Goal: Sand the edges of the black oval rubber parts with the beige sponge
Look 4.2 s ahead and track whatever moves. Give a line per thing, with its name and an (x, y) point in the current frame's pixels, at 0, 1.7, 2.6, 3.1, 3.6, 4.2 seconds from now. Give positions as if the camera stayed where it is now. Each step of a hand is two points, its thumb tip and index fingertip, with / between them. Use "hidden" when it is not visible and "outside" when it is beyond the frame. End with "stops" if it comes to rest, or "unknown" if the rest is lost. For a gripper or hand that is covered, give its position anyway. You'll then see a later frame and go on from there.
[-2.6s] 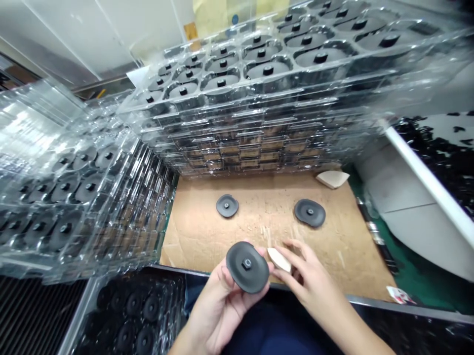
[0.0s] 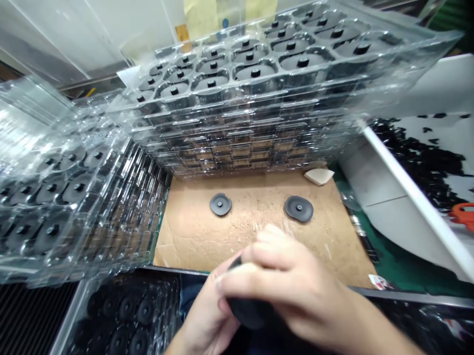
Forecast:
black oval rubber part: (249, 304) (239, 269) (244, 284) (248, 293) (243, 312) (232, 265)
beige triangular sponge: hidden (293, 289) (232, 290) (272, 251) (209, 280) (266, 247)
left hand: (245, 293)/(256, 262) (235, 283)/(236, 241) unknown
right hand: (252, 278)/(226, 282) (293, 282)/(277, 267) (250, 298)/(223, 294) (276, 252)/(264, 241) (245, 281)/(217, 274) (261, 254)/(249, 238)

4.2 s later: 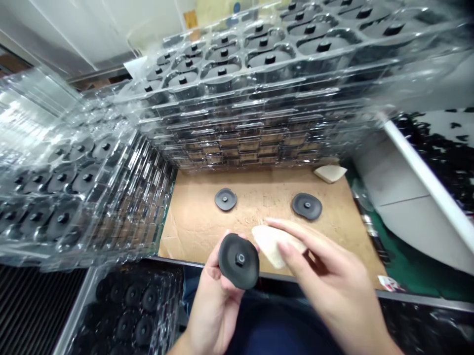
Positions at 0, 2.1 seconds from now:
beige triangular sponge: (274, 244) (206, 269)
right hand: (269, 251)/(257, 234) (249, 264)/(224, 263)

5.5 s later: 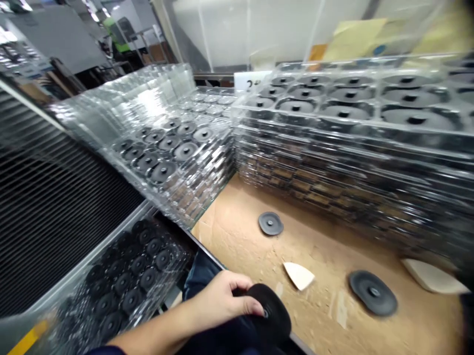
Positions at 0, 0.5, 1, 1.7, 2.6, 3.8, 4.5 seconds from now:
black oval rubber part: (267, 313) (113, 313) outside hidden hidden hidden hidden
beige triangular sponge: (299, 275) (299, 275) (299, 275) (299, 275) (299, 275) (299, 275) (289, 274)
black oval rubber part: hidden hidden hidden hidden outside (294, 272) (268, 248)
left hand: (268, 310)/(263, 312) (109, 314)/(110, 308) outside/(79, 345) (195, 267)/(205, 260) (252, 242)/(268, 248) (275, 249)/(310, 270) (248, 249)/(258, 242)

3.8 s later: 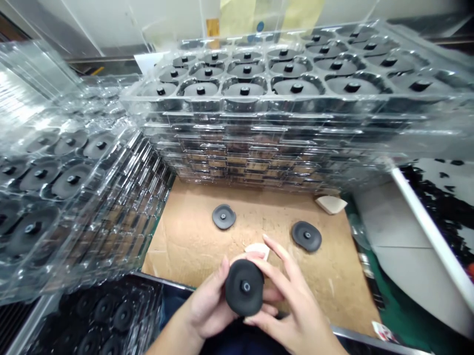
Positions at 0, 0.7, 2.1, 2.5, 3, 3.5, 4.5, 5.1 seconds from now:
beige triangular sponge: (258, 250) (252, 260) (256, 281) outside (248, 335) (234, 277) (221, 337) (251, 324)
black oval rubber part: (244, 287) (212, 277) outside outside outside outside outside outside
left hand: (228, 255)/(262, 257) (203, 271)/(215, 249) outside/(251, 298) unknown
right hand: (247, 313)/(248, 261) (256, 263)/(250, 252) (267, 280)/(254, 269) outside outside (263, 290)/(235, 289) (259, 349)/(226, 335) (283, 336)/(245, 314)

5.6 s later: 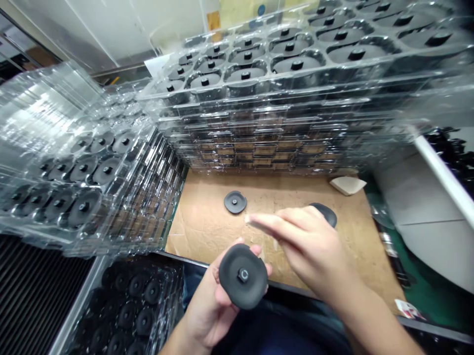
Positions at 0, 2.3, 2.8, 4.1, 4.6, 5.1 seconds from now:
beige triangular sponge: (257, 224) (227, 249) (273, 243) (276, 264) (257, 266) (235, 264)
black oval rubber part: (243, 276) (246, 283) (235, 252) (246, 281) (248, 285) (244, 278)
left hand: (231, 296)/(245, 246) (249, 271)/(251, 244) (224, 262)/(228, 231) (249, 285)/(251, 248) (249, 281)/(257, 254) unknown
right hand: (272, 235)/(249, 229) (266, 257)/(238, 252) (273, 247)/(263, 235) (281, 260)/(271, 250) (261, 266)/(239, 271) (268, 280)/(242, 279)

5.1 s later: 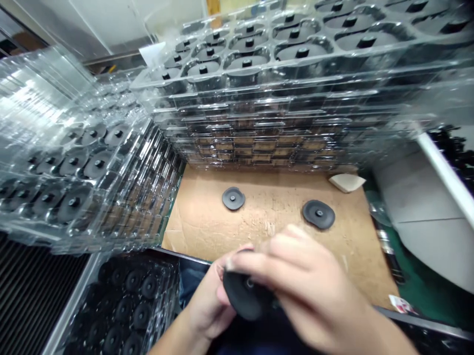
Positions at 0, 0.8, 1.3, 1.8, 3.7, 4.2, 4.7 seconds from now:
beige triangular sponge: (232, 264) (269, 254) (282, 245) (233, 249) (279, 275) (255, 272) (220, 257)
black oval rubber part: (241, 277) (234, 266) (235, 265) (239, 265) (242, 277) (250, 293) (246, 288)
right hand: (266, 281)/(239, 279) (268, 247)/(260, 243) (283, 246)/(272, 237) (271, 268)/(247, 253) (279, 269)/(268, 258) (263, 274)/(237, 280) (255, 268)/(229, 264)

